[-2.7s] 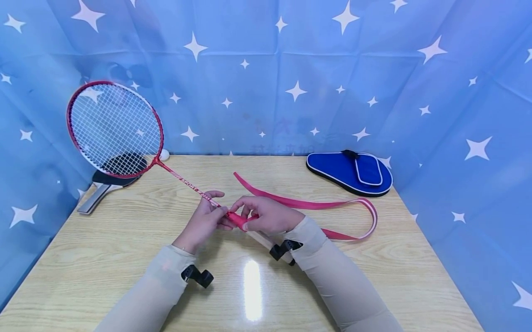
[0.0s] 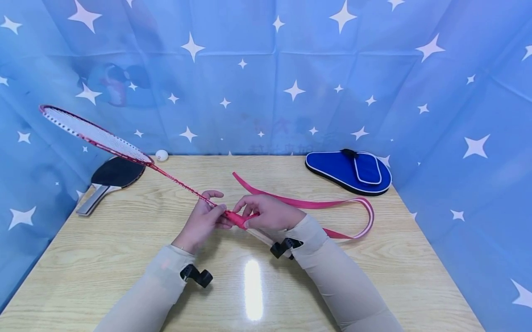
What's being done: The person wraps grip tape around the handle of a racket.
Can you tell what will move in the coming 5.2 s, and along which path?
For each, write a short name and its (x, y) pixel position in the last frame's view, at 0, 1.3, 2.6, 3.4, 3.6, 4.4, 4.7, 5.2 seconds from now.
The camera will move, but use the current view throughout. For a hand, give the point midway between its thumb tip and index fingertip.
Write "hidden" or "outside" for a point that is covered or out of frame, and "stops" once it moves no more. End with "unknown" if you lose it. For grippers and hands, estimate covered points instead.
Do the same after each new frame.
left hand: (230, 200) (242, 214) (240, 212) (241, 213) (242, 214) (241, 212) (241, 209) (239, 206)

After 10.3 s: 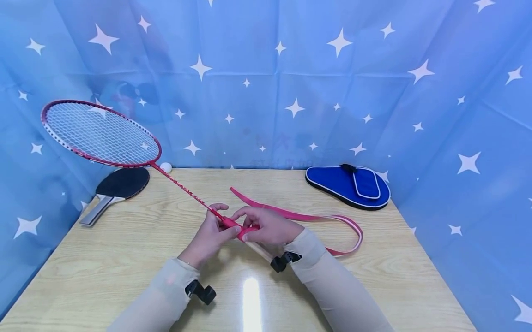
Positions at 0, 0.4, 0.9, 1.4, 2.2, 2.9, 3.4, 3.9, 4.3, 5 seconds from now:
red and white badminton racket: (153, 164) (149, 165) (151, 164) (152, 161) (157, 159) (154, 160) (151, 164) (147, 164) (148, 163) (141, 169)

